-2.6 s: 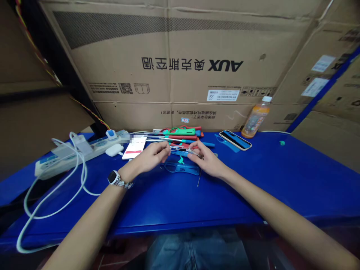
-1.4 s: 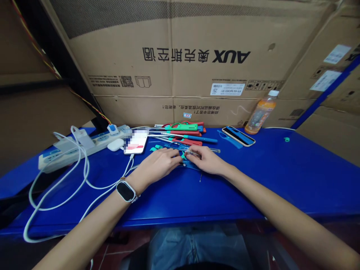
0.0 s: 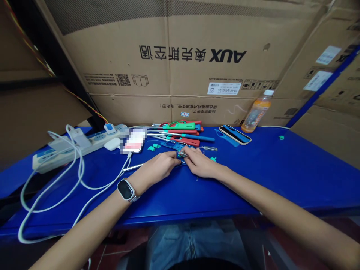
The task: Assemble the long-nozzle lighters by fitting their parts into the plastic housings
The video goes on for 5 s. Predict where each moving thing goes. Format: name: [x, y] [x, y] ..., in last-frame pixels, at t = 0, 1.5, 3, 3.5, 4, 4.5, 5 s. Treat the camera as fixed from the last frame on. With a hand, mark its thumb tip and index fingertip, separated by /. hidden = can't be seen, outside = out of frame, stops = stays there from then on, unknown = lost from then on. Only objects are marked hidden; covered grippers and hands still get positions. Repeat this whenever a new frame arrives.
lighter mechanism with long metal nozzle: [181, 155] [181, 158] [185, 161] [184, 161] [174, 159] stops
left hand: [176, 163]/[181, 166] [175, 163]/[177, 163] [181, 164]/[183, 163] [180, 165]/[183, 157] [169, 162]/[171, 161] stops
right hand: [186, 159]/[183, 160] [184, 158]/[182, 155] [193, 160]/[190, 161] [193, 161]/[191, 163] [181, 161]/[179, 160] [178, 161]/[177, 162] [177, 160]/[177, 161]

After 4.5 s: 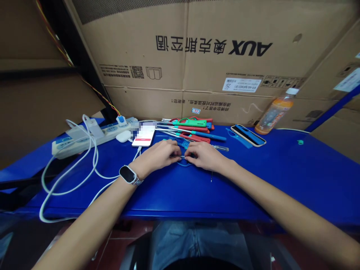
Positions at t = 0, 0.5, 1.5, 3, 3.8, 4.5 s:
lighter mechanism with long metal nozzle: [183, 157] [183, 157] [185, 156] [188, 158] [190, 158] [193, 157]
left hand: [179, 157]/[179, 158] [180, 155]/[180, 156] [179, 154]/[181, 159] [184, 164]/[181, 162] [184, 164]/[183, 159] [187, 148]/[190, 148]
right hand: [187, 158]/[185, 159] [187, 157]/[186, 157] [188, 156]/[186, 157] [190, 167]/[187, 161] [194, 152]/[190, 150] [194, 150]/[194, 152]

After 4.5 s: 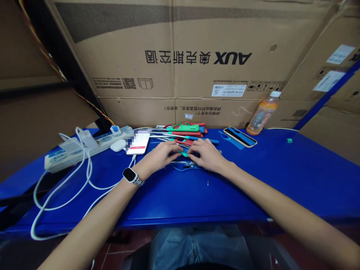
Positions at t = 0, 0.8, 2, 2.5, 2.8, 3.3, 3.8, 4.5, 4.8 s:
green plastic trigger: [184, 154] [179, 154] [178, 164] [182, 164] [183, 164] [186, 164] [188, 163] stops
left hand: [182, 154]/[184, 154] [175, 152]/[178, 154] [175, 160]/[177, 162] [179, 160]/[180, 163] [179, 161]/[181, 162] [182, 162]/[183, 163] [180, 167]/[181, 166] stops
right hand: [189, 155]/[189, 157] [188, 162]/[186, 163] [187, 160]/[185, 163] [191, 168]/[188, 167] [191, 168]/[190, 167] [193, 169]/[192, 165] [187, 165]/[185, 162] stops

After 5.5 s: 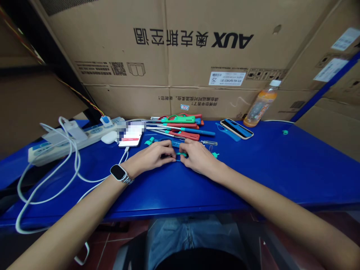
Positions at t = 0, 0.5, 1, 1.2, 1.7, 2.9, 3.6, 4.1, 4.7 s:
lighter mechanism with long metal nozzle: [177, 154] [169, 156] [169, 155] [169, 155] [169, 155] [168, 155] [176, 153] [174, 153] [179, 154]
blue lighter housing cover half: [176, 144] [176, 144] [176, 144] [176, 144] [176, 144] [176, 144] [176, 144] [174, 143] [175, 132]
left hand: [175, 159]/[175, 161] [168, 161]/[167, 157] [166, 155]/[170, 156] [167, 155]/[169, 156] [166, 155]/[167, 157] [164, 155]/[166, 158] [167, 153]/[169, 152] [168, 154]/[173, 154] [169, 148]/[168, 145]
right hand: [183, 155]/[181, 156] [179, 157]/[177, 151] [175, 161]/[175, 155] [175, 161]/[175, 155] [174, 162]/[174, 157] [174, 162]/[173, 156] [189, 145]/[179, 144] [180, 148]/[179, 145] [191, 137]/[191, 141]

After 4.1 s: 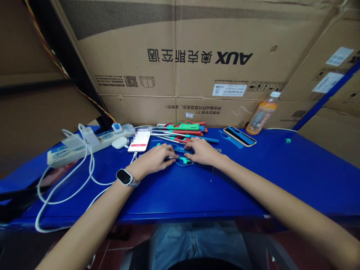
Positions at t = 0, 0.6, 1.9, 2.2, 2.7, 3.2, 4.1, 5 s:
blue lighter housing (main body): [188, 163] [188, 163] [186, 162] [187, 163] [189, 159] [187, 155] [187, 170] [197, 182]
lighter mechanism with long metal nozzle: [180, 158] [185, 159] hidden hidden hidden hidden [169, 131] [176, 135]
blue lighter housing cover half: [182, 149] [185, 140] [186, 160] [187, 161] [189, 156] [188, 153] [184, 171] [195, 182]
green plastic trigger: [184, 160] [184, 160] [183, 161] [183, 161] [185, 159] [183, 159] [180, 158] [189, 168]
green nozzle collar: hidden hidden hidden hidden hidden hidden [158, 144] [168, 128]
left hand: [175, 160]/[179, 160] [175, 154]/[174, 150] [172, 160]/[172, 159] [172, 161]/[171, 161] [173, 157]/[169, 157] [173, 151]/[177, 148] [163, 133]/[162, 143] [169, 127]/[172, 127]
right hand: [185, 154]/[185, 151] [197, 144]/[196, 147] [193, 164]/[192, 159] [193, 163]/[192, 158] [193, 163]/[194, 156] [191, 159]/[191, 159] [172, 145]/[173, 151] [181, 149]/[177, 153]

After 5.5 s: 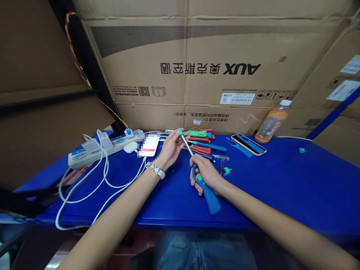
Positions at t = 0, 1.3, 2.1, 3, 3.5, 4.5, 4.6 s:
blue lighter housing (main body): [208, 194] [204, 201] [201, 202] [203, 187] [206, 176] [202, 157] [202, 161]
lighter mechanism with long metal nozzle: [187, 145] [184, 155] [181, 149] [190, 132] [201, 122] [170, 123] [164, 127]
blue lighter housing cover half: [209, 194] [206, 201] [202, 202] [204, 187] [207, 176] [202, 156] [202, 161]
green plastic trigger: [200, 178] [193, 184] [191, 183] [197, 170] [202, 161] hidden hidden
green nozzle collar: [181, 133] [181, 149] [178, 143] [194, 144] [203, 145] hidden hidden
left hand: [181, 130]/[182, 130] [175, 128]/[179, 139] [177, 127]/[178, 134] [202, 146]/[209, 152] unknown
right hand: [190, 158]/[189, 164] [184, 161]/[185, 169] [183, 161]/[182, 167] [199, 141]/[185, 154] [204, 135]/[192, 144] [194, 141]/[190, 141] [194, 146]/[191, 140]

